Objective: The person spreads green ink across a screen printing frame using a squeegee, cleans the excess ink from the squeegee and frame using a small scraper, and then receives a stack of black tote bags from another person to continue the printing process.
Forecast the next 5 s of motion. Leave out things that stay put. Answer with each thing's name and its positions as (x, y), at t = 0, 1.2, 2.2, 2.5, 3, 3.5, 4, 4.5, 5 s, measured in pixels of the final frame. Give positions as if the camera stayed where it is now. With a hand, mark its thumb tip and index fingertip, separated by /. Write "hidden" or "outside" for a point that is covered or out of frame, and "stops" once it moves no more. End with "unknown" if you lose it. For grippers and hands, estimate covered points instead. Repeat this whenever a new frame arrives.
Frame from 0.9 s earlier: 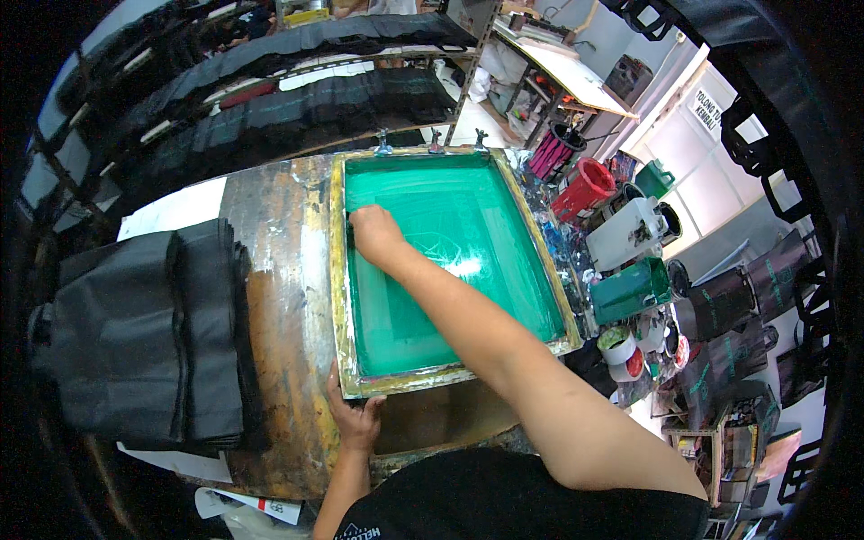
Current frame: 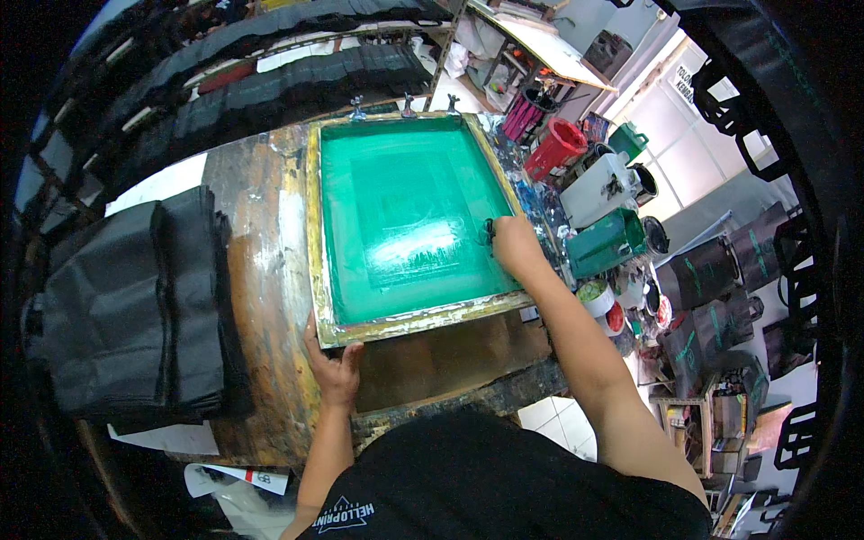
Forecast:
small dark cleaning rag: (493, 231) (442, 276) (456, 145) (488, 226) (406, 287) (356, 307) (339, 170) (366, 140) (454, 157)
left hand: (361, 342)/(312, 311) (354, 345)/(308, 314) (364, 354)/(312, 322) (365, 343)/(314, 316) (366, 337)/(315, 309) (371, 342)/(320, 312) (374, 356)/(321, 322) (362, 359)/(309, 325) (356, 353)/(304, 321)
right hand: (489, 236)/(489, 238) (457, 278)/(456, 275) (460, 143)/(462, 146) (502, 225)/(499, 223) (417, 291)/(418, 286) (367, 310)/(355, 302) (341, 168)/(340, 167) (375, 134)/(375, 136) (466, 150)/(467, 152)

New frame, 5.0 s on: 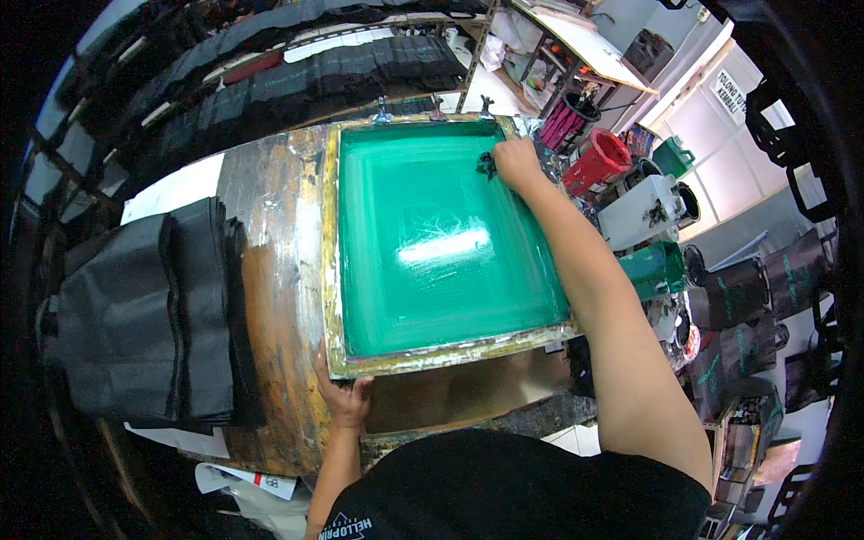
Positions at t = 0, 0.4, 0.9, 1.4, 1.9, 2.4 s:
small dark cleaning rag: (487, 165) (526, 294) (360, 315) (417, 223) (492, 163) (363, 166)
right hand: (501, 158)/(502, 160) (545, 295)/(545, 291) (380, 307)/(376, 303) (428, 223)/(429, 226) (494, 158)/(494, 163) (373, 161)/(375, 166)

